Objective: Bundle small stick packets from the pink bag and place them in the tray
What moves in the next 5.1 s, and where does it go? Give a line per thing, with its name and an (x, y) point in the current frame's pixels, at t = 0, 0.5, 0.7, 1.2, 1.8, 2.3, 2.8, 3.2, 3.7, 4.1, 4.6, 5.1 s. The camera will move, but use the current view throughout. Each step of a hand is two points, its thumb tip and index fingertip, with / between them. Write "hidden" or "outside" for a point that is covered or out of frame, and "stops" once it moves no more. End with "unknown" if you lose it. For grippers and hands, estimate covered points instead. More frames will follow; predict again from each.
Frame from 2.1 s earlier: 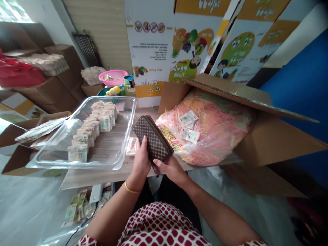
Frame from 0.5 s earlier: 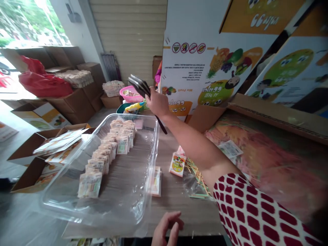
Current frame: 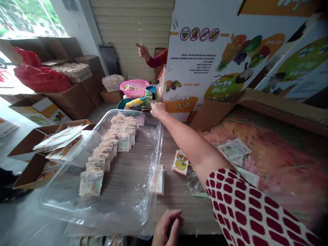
small clear printed pouch: (233, 150) (233, 150) (233, 150) (233, 150) (233, 150) (233, 150) (233, 150) (233, 150) (233, 150) (233, 149) (254, 160) (187, 200)
right hand: (151, 109)/(152, 106) (176, 128)/(176, 131) (202, 162)/(201, 170) (218, 206)/(212, 209) (224, 210)/(213, 205) (186, 165)/(186, 169) (204, 169)/(200, 170) (162, 170)/(158, 167) (257, 179)/(247, 177) (246, 150)/(249, 148) (267, 165)/(263, 169) (210, 174)/(203, 169)

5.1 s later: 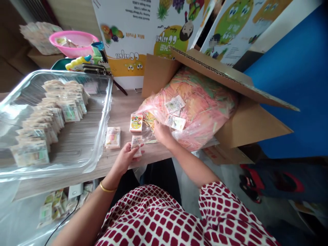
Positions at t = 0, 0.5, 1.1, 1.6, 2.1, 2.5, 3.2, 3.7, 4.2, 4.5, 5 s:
small clear printed pouch: (137, 146) (133, 146) (134, 146) (133, 143) (137, 138) (142, 137) (146, 139) (144, 141) (121, 139) (122, 142) (136, 142)
bunch of thin colored sticks: hidden hidden hidden (152, 122) (153, 121) (145, 131) (148, 133) (144, 140) (121, 139) (123, 142) (136, 143)
left hand: (142, 146)/(139, 145) (137, 146)/(139, 144) (135, 145)/(138, 144) (133, 142)/(136, 141) (137, 139)/(139, 139) (141, 139)/(141, 138) (141, 142)/(145, 140) (141, 142)/(144, 141) (120, 140)/(122, 137) (121, 144)/(124, 144) (131, 146)/(136, 144)
right hand: (158, 126)/(154, 125) (164, 117)/(161, 114) (158, 118)/(156, 117) (155, 120)/(152, 119) (151, 116)/(151, 116) (144, 133)/(143, 133) (154, 118)/(151, 130) (145, 131)/(137, 131) (138, 140)/(136, 140) (137, 138)/(137, 139) (141, 128)/(142, 123)

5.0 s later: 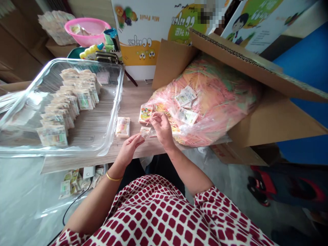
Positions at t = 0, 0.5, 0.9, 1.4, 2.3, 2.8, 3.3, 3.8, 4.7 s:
small clear printed pouch: (145, 133) (145, 133) (139, 135) (147, 135) (147, 138) (145, 127) (124, 126) stops
small clear printed pouch: hidden hidden hidden hidden hidden hidden (186, 96) (186, 96) (150, 139)
bunch of thin colored sticks: (145, 133) (141, 134) (139, 135) (146, 135) (147, 139) (145, 128) hidden hidden hidden
left hand: (141, 135)/(145, 135) (141, 136)/(145, 135) (136, 135)/(140, 132) (142, 137)/(146, 138) (145, 140)/(149, 137) (137, 140)/(135, 135) (141, 145)/(134, 133) (140, 146)/(135, 134) (149, 136)/(150, 134)
right hand: (152, 118)/(152, 114) (150, 127)/(145, 127) (154, 133)/(152, 134) (157, 120)/(156, 116) (150, 127)/(147, 119) (145, 125)/(143, 124) (141, 115)/(141, 117) (162, 105)/(165, 105) (156, 128)/(154, 131)

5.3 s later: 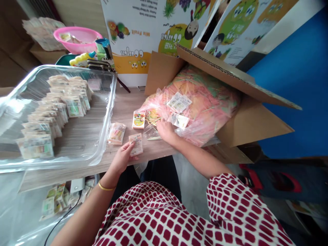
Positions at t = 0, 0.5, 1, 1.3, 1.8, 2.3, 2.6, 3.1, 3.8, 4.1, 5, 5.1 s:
small clear printed pouch: (136, 144) (135, 140) (143, 137) (144, 136) (147, 139) (147, 138) (148, 137) (149, 132) (148, 129) (141, 128) (146, 134) (147, 134)
bunch of thin colored sticks: hidden hidden (160, 118) (147, 132) (153, 133) (151, 133) (149, 132) (149, 132) (148, 129) (142, 128) hidden hidden
left hand: (137, 142)/(138, 141) (135, 139)/(138, 139) (142, 137)/(144, 137) (144, 137)/(145, 137) (143, 139)/(146, 140) (144, 139)/(147, 138) (144, 138)/(147, 137) (147, 129)/(149, 128) (149, 133)/(151, 130) (142, 131)/(144, 129) (144, 136)/(149, 134) (145, 136)/(149, 133)
right hand: (161, 125)/(160, 124) (160, 113)/(157, 113) (154, 115)/(154, 117) (145, 136)/(146, 132) (154, 124)/(156, 133) (155, 120)/(150, 132) (153, 122)/(148, 131) (151, 117)/(144, 121) (152, 118)/(147, 117) (157, 120)/(154, 120) (154, 120)/(154, 117) (152, 122)/(151, 120)

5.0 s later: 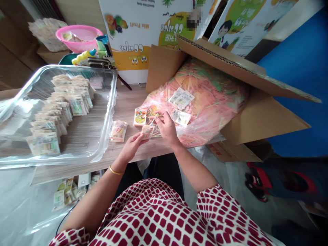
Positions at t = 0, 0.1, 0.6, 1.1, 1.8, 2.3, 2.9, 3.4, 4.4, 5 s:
small clear printed pouch: (147, 132) (148, 132) (148, 131) (143, 128) (148, 133) (148, 135) (146, 138) (120, 129) stops
left hand: (145, 133)/(150, 131) (145, 133)/(150, 131) (146, 132)/(150, 131) (143, 131)/(146, 127) (146, 136)/(149, 133) (147, 136)/(151, 134) (150, 136)/(151, 132) (131, 153)/(133, 145) (137, 148)/(131, 137) (139, 151)/(138, 139)
right hand: (154, 117)/(154, 114) (153, 119)/(152, 117) (150, 121)/(146, 122) (149, 132)/(146, 127) (156, 125)/(153, 127) (150, 129)/(144, 127) (147, 131)/(144, 131) (126, 123)/(125, 122) (150, 116)/(149, 115) (190, 101)/(193, 99)

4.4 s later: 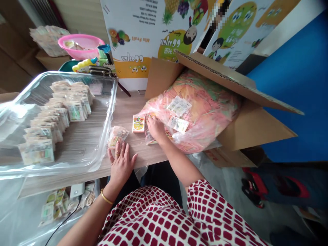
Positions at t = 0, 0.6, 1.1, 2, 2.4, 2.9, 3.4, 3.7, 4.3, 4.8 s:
small clear printed pouch: (178, 106) (178, 106) (175, 112) (136, 145) (139, 141) (140, 137) (146, 136) (150, 134) stops
left hand: (136, 155)/(130, 144) (138, 158)/(137, 146) (139, 147)/(136, 134) (135, 144)/(137, 144) (137, 139)/(139, 139) (140, 137)/(141, 138) (145, 136)/(147, 136) (148, 135)/(150, 134) (150, 135)/(152, 134) (148, 131)/(151, 131)
right hand: (149, 122)/(148, 121) (188, 108)/(190, 107) (179, 115)/(177, 116) (157, 125)/(154, 123) (157, 121)/(156, 116) (156, 124)/(156, 116) (148, 133)/(148, 130) (164, 110)/(164, 123) (160, 111)/(155, 124) (151, 119)/(144, 123)

